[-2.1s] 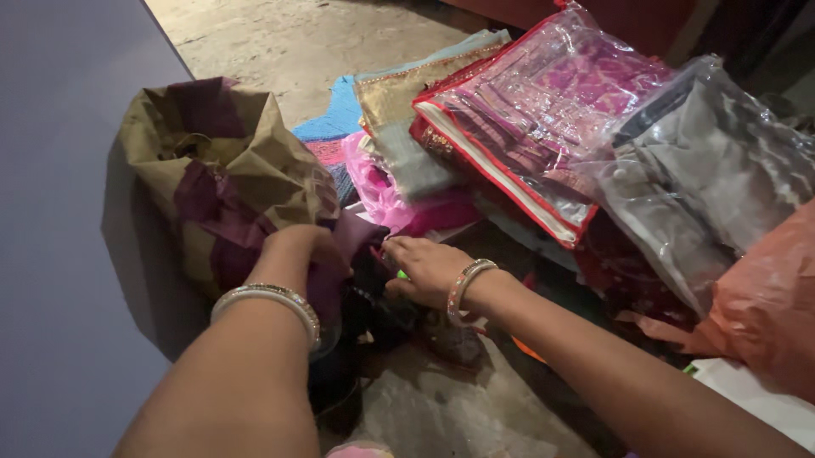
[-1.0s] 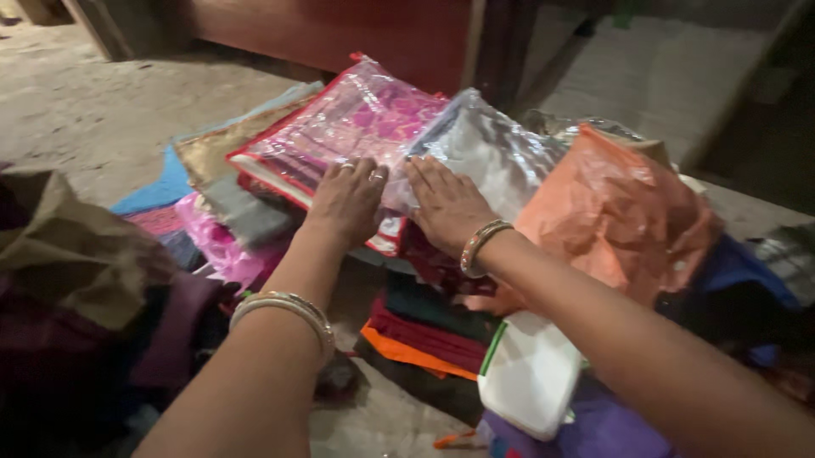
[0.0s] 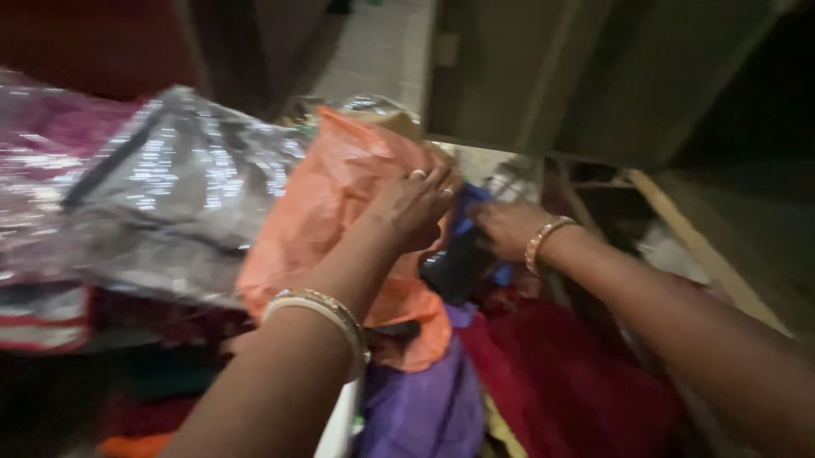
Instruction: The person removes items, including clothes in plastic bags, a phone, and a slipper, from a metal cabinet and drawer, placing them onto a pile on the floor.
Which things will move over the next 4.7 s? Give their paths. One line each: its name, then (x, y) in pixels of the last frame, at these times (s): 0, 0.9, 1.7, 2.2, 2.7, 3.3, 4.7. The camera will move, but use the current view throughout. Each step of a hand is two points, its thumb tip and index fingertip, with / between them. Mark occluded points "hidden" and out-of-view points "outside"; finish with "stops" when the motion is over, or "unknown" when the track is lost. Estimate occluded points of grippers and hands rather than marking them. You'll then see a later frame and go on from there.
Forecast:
tangled dark cords: hidden (641, 232) hidden hidden (626, 216) (563, 178) (453, 171)
left hand: (431, 224)/(457, 187) (620, 278)/(625, 257) (656, 269)/(634, 263) (664, 270)/(649, 215) (655, 208)/(628, 187) (547, 118)/(562, 145) (473, 128)/(480, 152)
right hand: (485, 251)/(476, 216) (681, 291)/(675, 278) (623, 243)/(619, 222) (611, 253)/(612, 257) (626, 202)/(636, 208) (595, 141)/(578, 144) (532, 60)/(519, 84)

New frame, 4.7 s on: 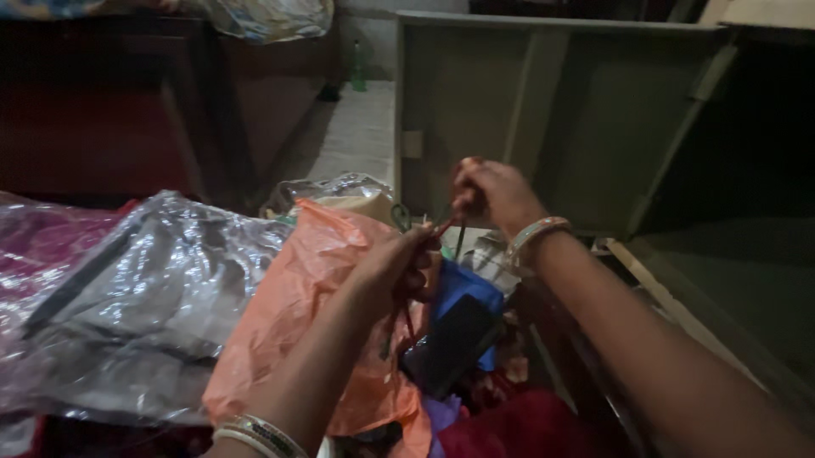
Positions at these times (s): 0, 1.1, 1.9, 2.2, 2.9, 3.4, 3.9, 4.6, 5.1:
tangled dark cords: (415, 261) outside outside outside outside outside hidden hidden hidden
left hand: (426, 224)/(436, 245) outside outside outside outside (172, 358)/(142, 273) (348, 312)/(341, 242) (523, 315)/(516, 248) (590, 324)/(598, 285)
right hand: (474, 162)/(465, 183) outside outside outside outside (195, 341)/(163, 273) (379, 291)/(355, 241) (543, 293)/(520, 245) (613, 313)/(610, 308)

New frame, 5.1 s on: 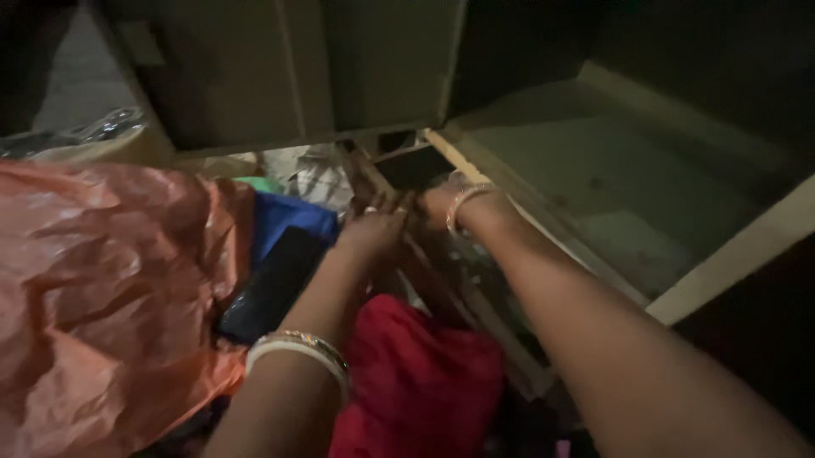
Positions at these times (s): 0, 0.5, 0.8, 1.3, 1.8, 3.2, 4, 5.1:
dark grey sock: hidden (540, 361) (533, 339) (520, 301) (508, 264) (222, 236) outside hidden
left hand: (407, 237)/(409, 194) (487, 289)/(497, 271) (494, 299)/(494, 290) (495, 302)/(495, 294) (507, 268)/(511, 252) (170, 248)/(174, 240) outside unknown
right hand: (421, 222)/(423, 216) (537, 305)/(537, 294) (540, 348)/(549, 357) (553, 350)/(561, 354) (510, 235)/(510, 238) (313, 205)/(310, 206) outside unknown

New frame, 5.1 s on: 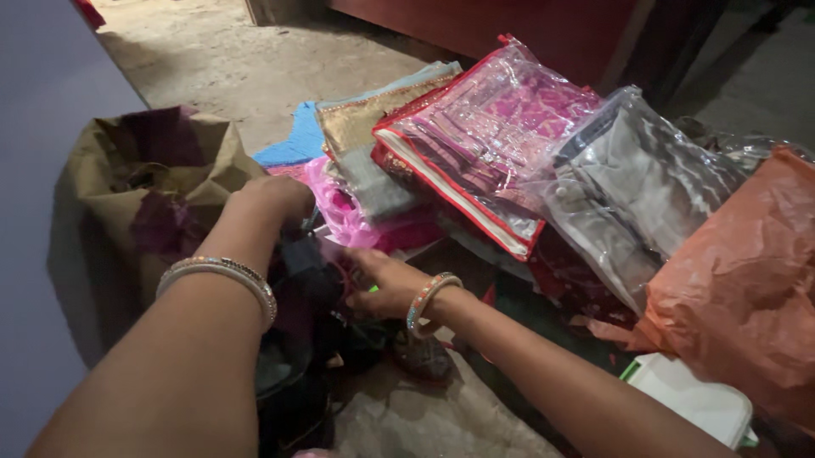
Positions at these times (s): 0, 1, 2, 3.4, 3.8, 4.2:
left hand: (298, 221)/(304, 209) (526, 187)/(552, 148) outside outside outside outside
right hand: (350, 303)/(342, 248) (573, 213)/(601, 140) outside outside outside outside

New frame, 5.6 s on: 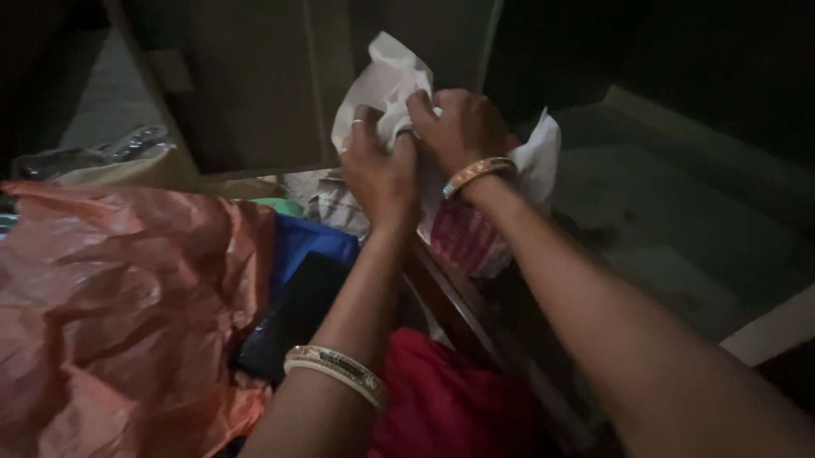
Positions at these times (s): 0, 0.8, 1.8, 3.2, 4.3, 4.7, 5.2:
white plastic bag with pink print: (452, 184) (241, 242) hidden hidden outside outside outside
left hand: (404, 131)/(375, 110) (109, 161)/(130, 153) unknown
right hand: (417, 90)/(432, 113) (149, 81)/(176, 107) unknown

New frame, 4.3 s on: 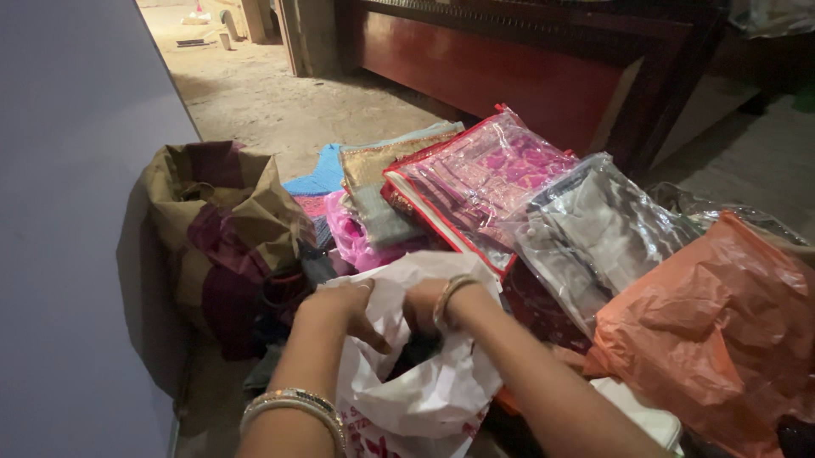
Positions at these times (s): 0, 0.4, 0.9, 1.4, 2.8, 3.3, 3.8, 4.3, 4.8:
white plastic bag with pink print: (414, 363) (420, 360) (430, 339) (430, 339) (430, 339) (430, 339) hidden hidden hidden
left hand: (379, 358)/(366, 285) (368, 355)/(372, 288) (413, 283)/(404, 266) (460, 261)/(452, 211) (623, 292)/(647, 240) (698, 313)/(749, 270) (779, 353)/outside outside outside
right hand: (431, 332)/(421, 332) (437, 281)/(427, 282) (439, 251)/(432, 246) (467, 226)/(460, 204) (653, 249)/(654, 239) (756, 281)/(754, 269) outside outside outside

